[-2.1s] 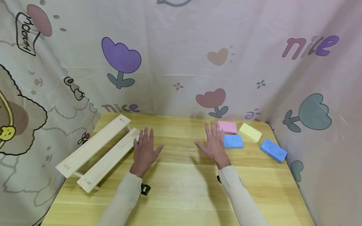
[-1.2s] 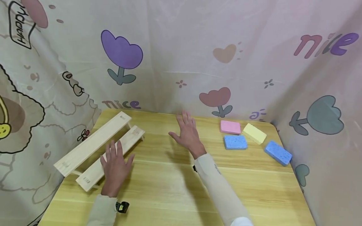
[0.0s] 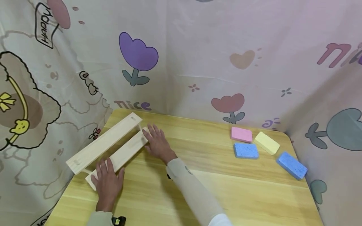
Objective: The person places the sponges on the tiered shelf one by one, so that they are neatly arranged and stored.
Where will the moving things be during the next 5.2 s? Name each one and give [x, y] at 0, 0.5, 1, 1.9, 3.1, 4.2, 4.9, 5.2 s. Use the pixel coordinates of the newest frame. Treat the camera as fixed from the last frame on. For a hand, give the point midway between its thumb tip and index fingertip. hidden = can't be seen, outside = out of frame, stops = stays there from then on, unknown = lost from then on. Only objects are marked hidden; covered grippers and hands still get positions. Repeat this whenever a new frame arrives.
wooden two-tier shelf: [111, 151] [112, 150] [112, 151] [112, 150] [118, 149] [131, 146] [141, 143] [146, 143]
right hand: [139, 139] [135, 145] [134, 147] [131, 146] [136, 147] [148, 148] [155, 149] [159, 149]

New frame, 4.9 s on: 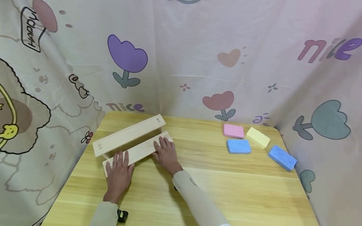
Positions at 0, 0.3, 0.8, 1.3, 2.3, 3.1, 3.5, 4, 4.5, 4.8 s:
wooden two-tier shelf: [134, 144] [139, 143] [146, 141] [153, 140] [168, 141] [178, 142] [182, 142] stops
left hand: [125, 159] [129, 158] [135, 156] [141, 155] [155, 153] unknown
right hand: [149, 149] [153, 149] [159, 150] [165, 151] [179, 154] [188, 157] [191, 158] [193, 158] stops

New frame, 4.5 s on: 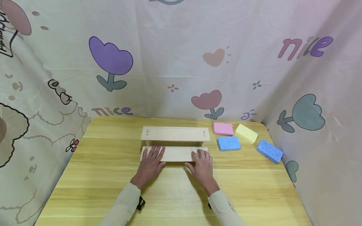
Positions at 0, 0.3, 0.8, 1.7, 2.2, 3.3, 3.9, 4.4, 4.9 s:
left hand: [161, 156] [159, 157] [152, 158] [144, 159] [140, 157] stops
right hand: [185, 160] [185, 160] [187, 161] [216, 151] [224, 145] [225, 142] [222, 143] stops

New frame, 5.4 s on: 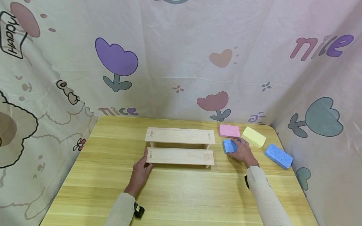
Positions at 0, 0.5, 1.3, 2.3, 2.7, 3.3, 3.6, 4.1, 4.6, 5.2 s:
blue sponge: [234, 146] [235, 147] [235, 147] [235, 139] [232, 132] [219, 124] [209, 122] [194, 120] [180, 122] [170, 127]
right hand: [228, 147] [228, 147] [228, 148] [228, 140] [226, 133] [212, 124] [202, 122] [186, 120] [172, 123] [161, 128]

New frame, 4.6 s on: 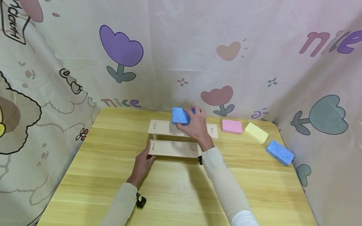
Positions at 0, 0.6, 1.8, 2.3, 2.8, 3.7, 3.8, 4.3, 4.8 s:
blue sponge: [184, 116] [174, 121] [169, 125] stops
right hand: [176, 116] [165, 121] [160, 125] [160, 126] [159, 126] [161, 129] [161, 129] [165, 122] [176, 117]

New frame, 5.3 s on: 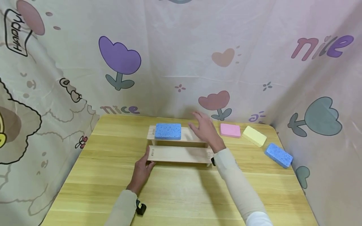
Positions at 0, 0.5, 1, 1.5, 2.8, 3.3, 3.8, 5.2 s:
right hand: [186, 118] [201, 117] [215, 118] [223, 123] [228, 130] stops

